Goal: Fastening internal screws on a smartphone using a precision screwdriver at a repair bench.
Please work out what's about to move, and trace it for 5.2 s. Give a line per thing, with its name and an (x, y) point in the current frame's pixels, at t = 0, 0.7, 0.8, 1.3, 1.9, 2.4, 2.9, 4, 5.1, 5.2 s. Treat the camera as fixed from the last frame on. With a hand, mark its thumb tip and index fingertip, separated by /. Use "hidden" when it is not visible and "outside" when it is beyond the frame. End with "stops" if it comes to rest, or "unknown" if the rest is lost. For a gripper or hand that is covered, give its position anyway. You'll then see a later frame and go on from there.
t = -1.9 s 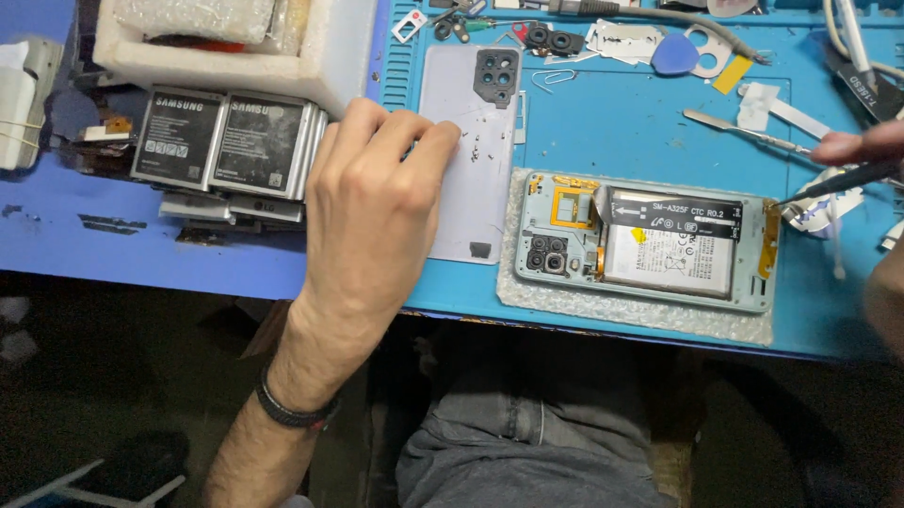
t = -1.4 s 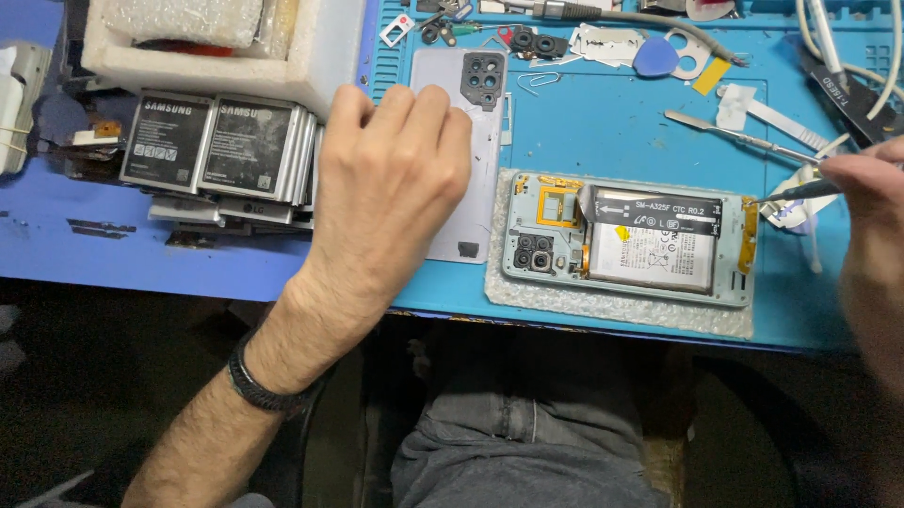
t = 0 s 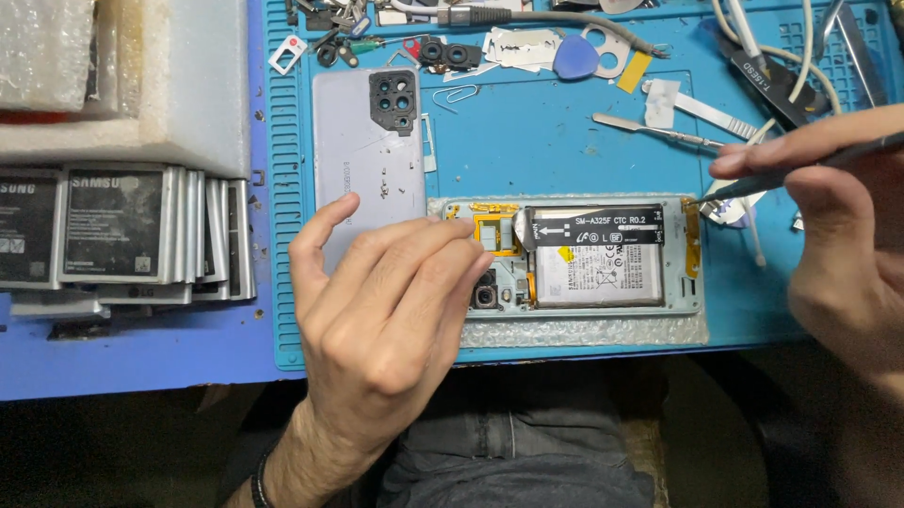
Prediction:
dark precision screwdriver: (805, 167) (798, 172) (795, 172) (789, 172) (758, 262) (613, 313) (603, 323) (612, 300) (738, 119) (810, 107)
small yellow sticker: (566, 254) (566, 254) (566, 254) (566, 254) (566, 254) (566, 254) (553, 253) hidden (532, 136) (532, 136)
left hand: (478, 243)/(476, 256) (472, 245)/(474, 255) (472, 244)/(471, 256) (472, 240)/(470, 252) (446, 244)/(447, 286) (439, 248)/(438, 287) (442, 248)/(440, 283) (426, 254)/(437, 291) (428, 250)/(441, 289) (420, 250)/(440, 273)
right hand: (812, 159)/(764, 150) (806, 162)/(766, 178) (803, 150)/(770, 148) (785, 148)/(757, 162) (709, 278)/(688, 230) (609, 254)/(568, 242) (587, 269)/(567, 246) (588, 253)/(601, 237) (713, 138)/(667, 75) (774, 187)/(725, 121)

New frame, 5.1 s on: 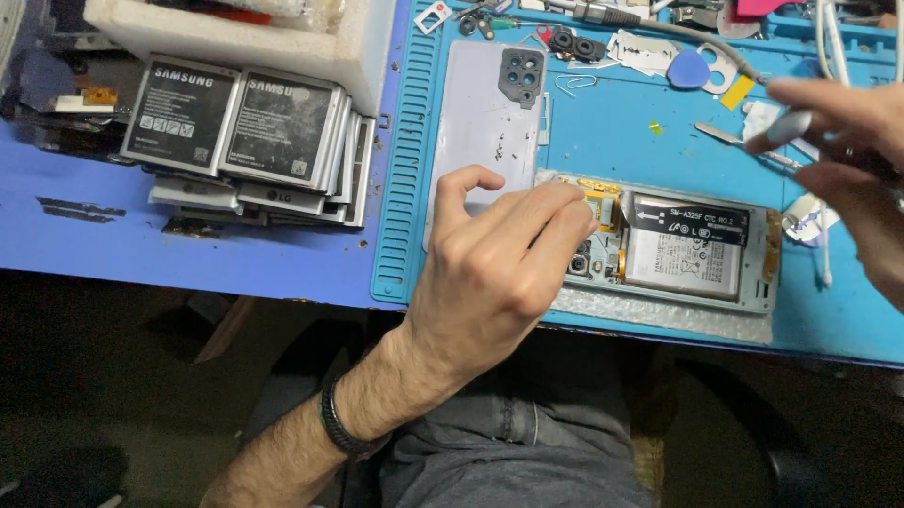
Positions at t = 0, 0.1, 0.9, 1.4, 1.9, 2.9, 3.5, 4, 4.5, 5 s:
dark precision screwdriver: (833, 148) (884, 156) (763, 206) (777, 226) (761, 211) (728, 197) (746, 196) (723, 196) (729, 194) (742, 199)
tiny screw: hidden hidden (611, 223) (628, 222) (638, 228) (628, 229) (627, 229) hidden hidden hidden
left hand: (569, 201)/(574, 237) (562, 198)/(576, 222) (604, 209)/(597, 225) (639, 202)/(613, 218) (650, 214)/(613, 242) (671, 242)/(617, 224) (624, 336)/(617, 255) (595, 336)/(625, 250) stops
right hand: (805, 163)/(771, 100) (836, 224)/(797, 158) (800, 181)/(759, 177) (716, 214)/(751, 215) (717, 199)/(816, 163) (722, 229)/(828, 152) (675, 202)/(822, 140) (702, 198)/(844, 159) (686, 213)/(842, 162) (666, 224)/(812, 147)

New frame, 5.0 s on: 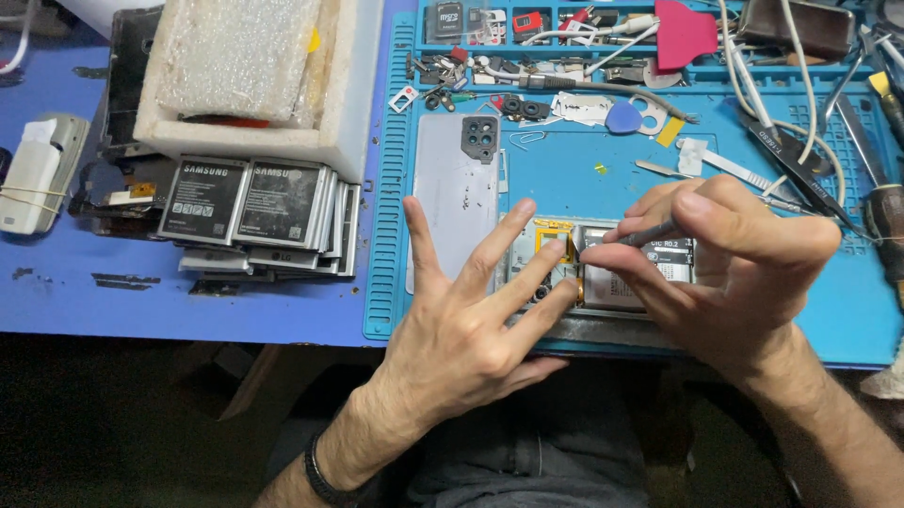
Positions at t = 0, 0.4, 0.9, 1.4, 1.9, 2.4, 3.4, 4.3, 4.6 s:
dark precision screwdriver: (643, 237) (623, 238) (639, 236) (762, 225) (732, 240) (736, 245) (736, 245) (738, 238) (732, 237)
left hand: (564, 363)/(572, 287) (565, 359)/(571, 285) (566, 361)/(573, 287) (564, 320)/(545, 262) (442, 197)/(438, 214) (438, 206)/(452, 233) (449, 182)/(462, 175) (447, 190)/(456, 226) (449, 185)/(461, 206)
right hand: (596, 260)/(675, 196) (596, 259)/(665, 204) (603, 245)/(702, 205) (788, 209)/(757, 213) (777, 215)/(734, 239) (769, 225)/(747, 224) (760, 226)/(743, 227) (768, 215)/(737, 226) (777, 207)/(738, 227)

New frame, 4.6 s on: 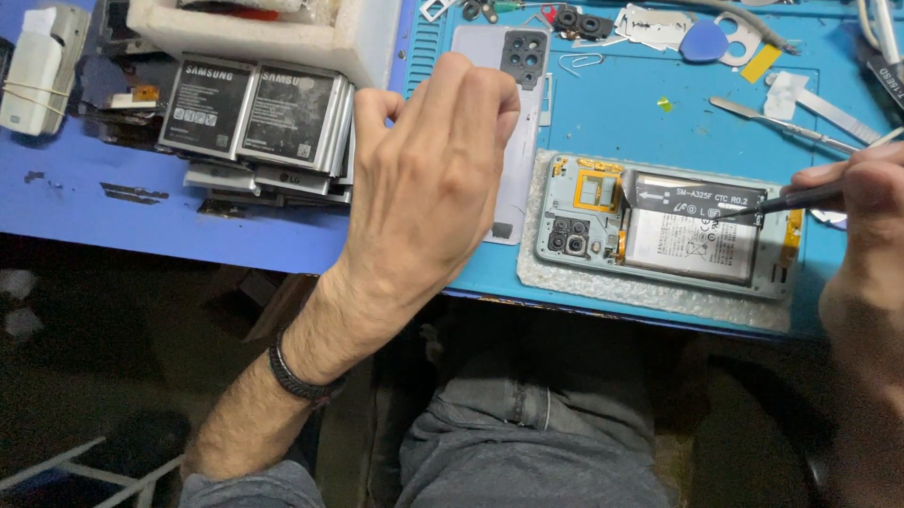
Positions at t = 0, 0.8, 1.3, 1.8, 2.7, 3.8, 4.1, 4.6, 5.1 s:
dark precision screwdriver: (816, 196) (728, 184) (724, 203) (720, 209) (679, 244) (633, 215) (605, 232) (630, 238) (608, 225)
tiny screw: hidden (585, 206) (586, 211) (583, 216) (573, 251) (562, 253) (549, 265) hidden hidden
left hand: (484, 99)/(496, 128) (583, 206)/(572, 211) (582, 204)/(575, 203) (584, 210)/(570, 210) (600, 256)/(560, 262) (580, 274)/(555, 129) (585, 280)/(570, 149) (586, 267)/(570, 141) (590, 266)/(568, 136)
right hand: (888, 160)/(825, 185) (734, 167)/(737, 149) (728, 188)/(727, 178) (695, 202)/(715, 178) (627, 249)/(714, 206) (614, 199)/(642, 191) (622, 247)/(672, 195) (584, 267)/(671, 208) (606, 262)/(683, 190)

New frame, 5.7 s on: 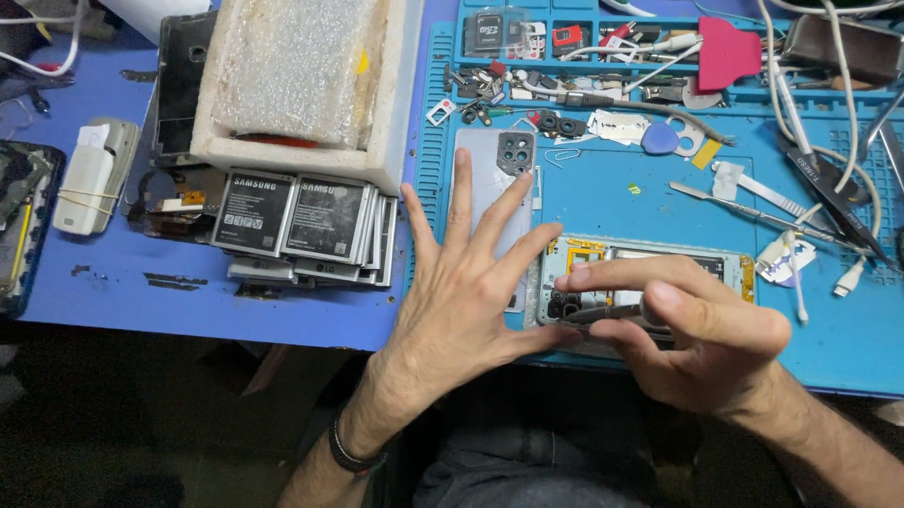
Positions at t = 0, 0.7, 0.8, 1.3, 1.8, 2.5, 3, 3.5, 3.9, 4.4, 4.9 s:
dark precision screwdriver: (607, 312) (613, 307) (617, 310) (601, 315) (600, 317) (777, 289) (765, 295) (765, 284) (769, 267) (699, 226) (698, 235)
left hand: (582, 336)/(558, 231) (582, 337)/(556, 229) (580, 336)/(554, 229) (583, 335)/(556, 230) (574, 331)/(557, 234) (540, 278)/(507, 203) (453, 225)/(461, 240) (481, 211)/(487, 230) (575, 226)/(559, 249) (588, 246)/(577, 249) (591, 248)/(576, 255)
right hand: (602, 329)/(663, 284) (604, 316)/(634, 274) (590, 325)/(647, 281) (596, 319)/(643, 286) (567, 331)/(648, 298) (834, 285)/(793, 268) (821, 275)/(768, 280) (819, 268)/(783, 259) (829, 248)/(796, 219) (707, 202)/(698, 213) (698, 210)/(683, 248)

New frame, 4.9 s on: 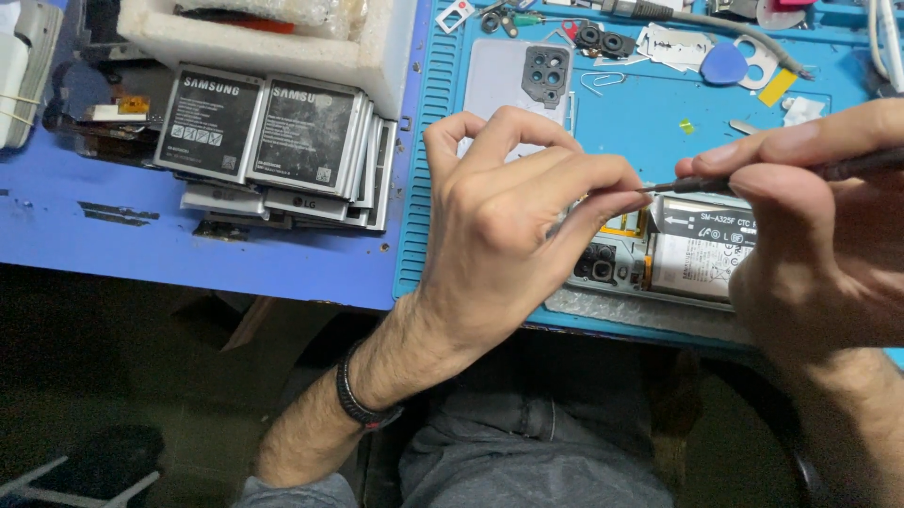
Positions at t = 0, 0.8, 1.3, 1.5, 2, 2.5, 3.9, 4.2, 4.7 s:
dark precision screwdriver: (784, 175) (737, 150) (689, 158) (680, 159) (655, 170) (652, 149) (676, 148) (672, 145) (663, 148)
tiny screw: (641, 189) (610, 182) (597, 196) (594, 197) (585, 206) (594, 200) hidden hidden hidden
left hand: (647, 185)/(628, 193) (609, 162)/(593, 184) (673, 244)/(584, 203) (672, 244)/(579, 204) (602, 303)/(585, 154) (600, 301)/(594, 171) (596, 309)/(595, 174) (597, 309)/(596, 175) (596, 308)/(608, 168)
right hand: (792, 140)/(756, 193) (700, 149)/(864, 51) (649, 164)/(803, 96) (638, 168)/(785, 107) (650, 163)/(762, 128) (647, 161)/(740, 101) (615, 168)/(759, 96) (606, 167)/(752, 89) (612, 173)/(742, 107)

